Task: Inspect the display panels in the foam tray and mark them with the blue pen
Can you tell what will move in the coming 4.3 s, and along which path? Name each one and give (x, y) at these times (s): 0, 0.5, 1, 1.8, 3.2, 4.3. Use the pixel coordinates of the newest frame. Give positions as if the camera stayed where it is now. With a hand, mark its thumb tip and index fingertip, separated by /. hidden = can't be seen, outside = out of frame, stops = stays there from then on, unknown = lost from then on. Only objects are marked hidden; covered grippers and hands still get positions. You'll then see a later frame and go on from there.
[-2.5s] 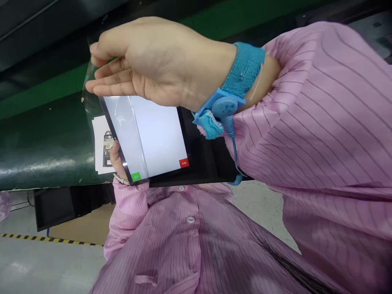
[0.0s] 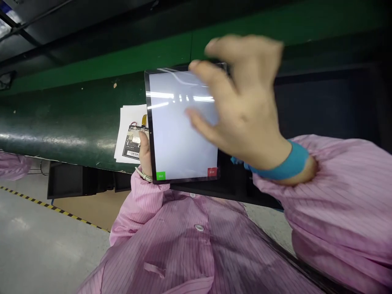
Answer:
tablet display panel with flex cable: (184, 125) (179, 125) (178, 130) (193, 126) (186, 147) (91, 78)
clear protective film: (186, 121) (180, 120) (178, 128) hidden hidden hidden
left hand: (139, 128)/(166, 120) (141, 126)/(165, 117) (167, 115)/(172, 99) (143, 159)/(147, 150) (143, 133)/(144, 136) (155, 136)/(155, 141)
right hand: (183, 115)/(182, 69) (181, 132)/(168, 121) (193, 113)/(181, 87) (209, 116)/(180, 100) (193, 133)/(189, 126) (161, 139)/(160, 144)

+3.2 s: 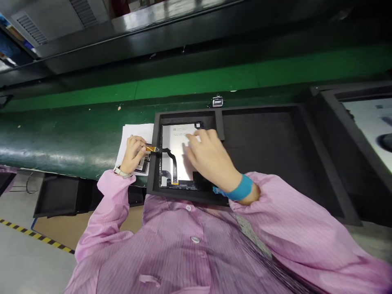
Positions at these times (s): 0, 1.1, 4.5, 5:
tablet display panel with flex cable: (181, 157) (123, 86) stops
left hand: (145, 147)/(144, 150) (154, 150)/(154, 155) unknown
right hand: (186, 148)/(183, 142) (159, 153)/(159, 158) (197, 190)/(191, 185) (193, 189)/(185, 183)

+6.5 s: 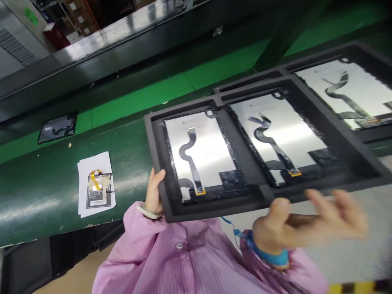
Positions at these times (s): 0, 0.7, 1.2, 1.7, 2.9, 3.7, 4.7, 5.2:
black foam tray with two panels: (248, 151) (178, 169) (178, 169) stops
silver-backed display panel: (201, 155) (144, 182) (144, 182) (147, 180) (147, 178) (145, 180) (143, 177) (143, 177)
silver-backed display panel: (282, 137) (206, 160) (205, 160) (199, 162) (199, 165) (201, 159) (209, 160) (209, 160)
blue pen: (186, 118) (186, 118) (186, 118) (186, 118) (186, 118) (186, 118) (182, 115) (220, 211)
blue pen cap: (171, 123) (171, 123) (171, 123) (171, 123) (171, 123) (171, 123) (171, 117) (181, 225)
left hand: (165, 170)/(165, 168) (115, 193)/(116, 187) (114, 193)/(116, 187) (123, 200)/(121, 184) (118, 201)/(122, 184) (118, 201)/(121, 186) (124, 201)/(127, 189) (186, 248)/(179, 211)
right hand: (269, 198)/(308, 190) (248, 191)/(270, 183) (246, 192)/(271, 184) (198, 163)/(195, 139) (164, 119)/(151, 114) (215, 185)/(219, 179) (192, 106)/(206, 109) (184, 225)/(187, 219)

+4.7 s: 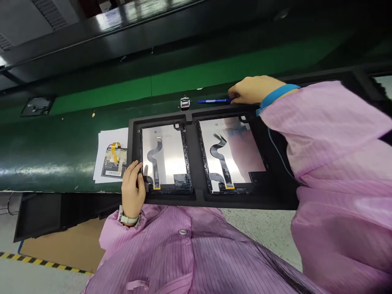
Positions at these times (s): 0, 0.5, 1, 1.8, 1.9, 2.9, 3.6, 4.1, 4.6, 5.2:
silver-backed display panel: (165, 158) (165, 158) (165, 158) (165, 158) (165, 158) (165, 158) (142, 148) (128, 149) (135, 150) (167, 147)
blue pen: (216, 101) (246, 196) (196, 194) (181, 188) (180, 188) (329, 187) (208, 185) (154, 184) (187, 188) (295, 168)
blue pen cap: (203, 101) (200, 205) (181, 211) (151, 184) (150, 184) (180, 162) hidden hidden hidden hidden
left hand: (138, 174)/(143, 164) (204, 227)/(199, 193) (185, 215)/(179, 220) (148, 186)/(153, 180) (148, 186)/(153, 180) (185, 169)/(190, 164) (130, 166)/(138, 161) (96, 165)/(111, 163) (120, 163)/(131, 162) (192, 173)/(192, 163)
right hand: (232, 91)/(245, 100) (206, 206)/(209, 201) (180, 200)/(181, 208) (169, 184)/(175, 191) (169, 185)/(175, 192) (260, 170)/(264, 184) (187, 175)/(182, 176) (138, 176)/(140, 183) (172, 173)/(167, 172) (242, 159)/(248, 162)

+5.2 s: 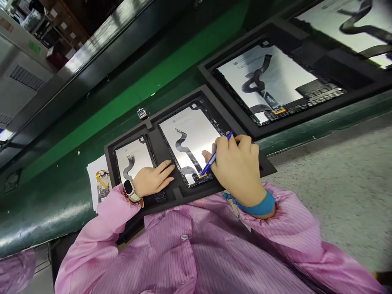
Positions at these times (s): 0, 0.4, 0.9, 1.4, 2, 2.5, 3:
silver-backed display panel: (193, 140) (192, 143) (152, 159) (151, 161) (153, 159) (203, 142) (190, 142)
blue pen: (216, 155) (237, 146) (207, 188) (199, 170) (224, 174) (338, 208) (232, 176)
left hand: (171, 178)/(172, 167) (172, 177)/(169, 168) (134, 150)/(151, 149) (131, 152)/(147, 156) (135, 151)/(150, 154) (233, 125)/(221, 131) (178, 194)/(186, 187)
right hand: (204, 149)/(214, 149) (212, 138)/(224, 134) (182, 177)/(172, 161) (173, 168)/(185, 178) (198, 157)/(196, 164) (324, 173)/(311, 176) (203, 165)/(210, 184)

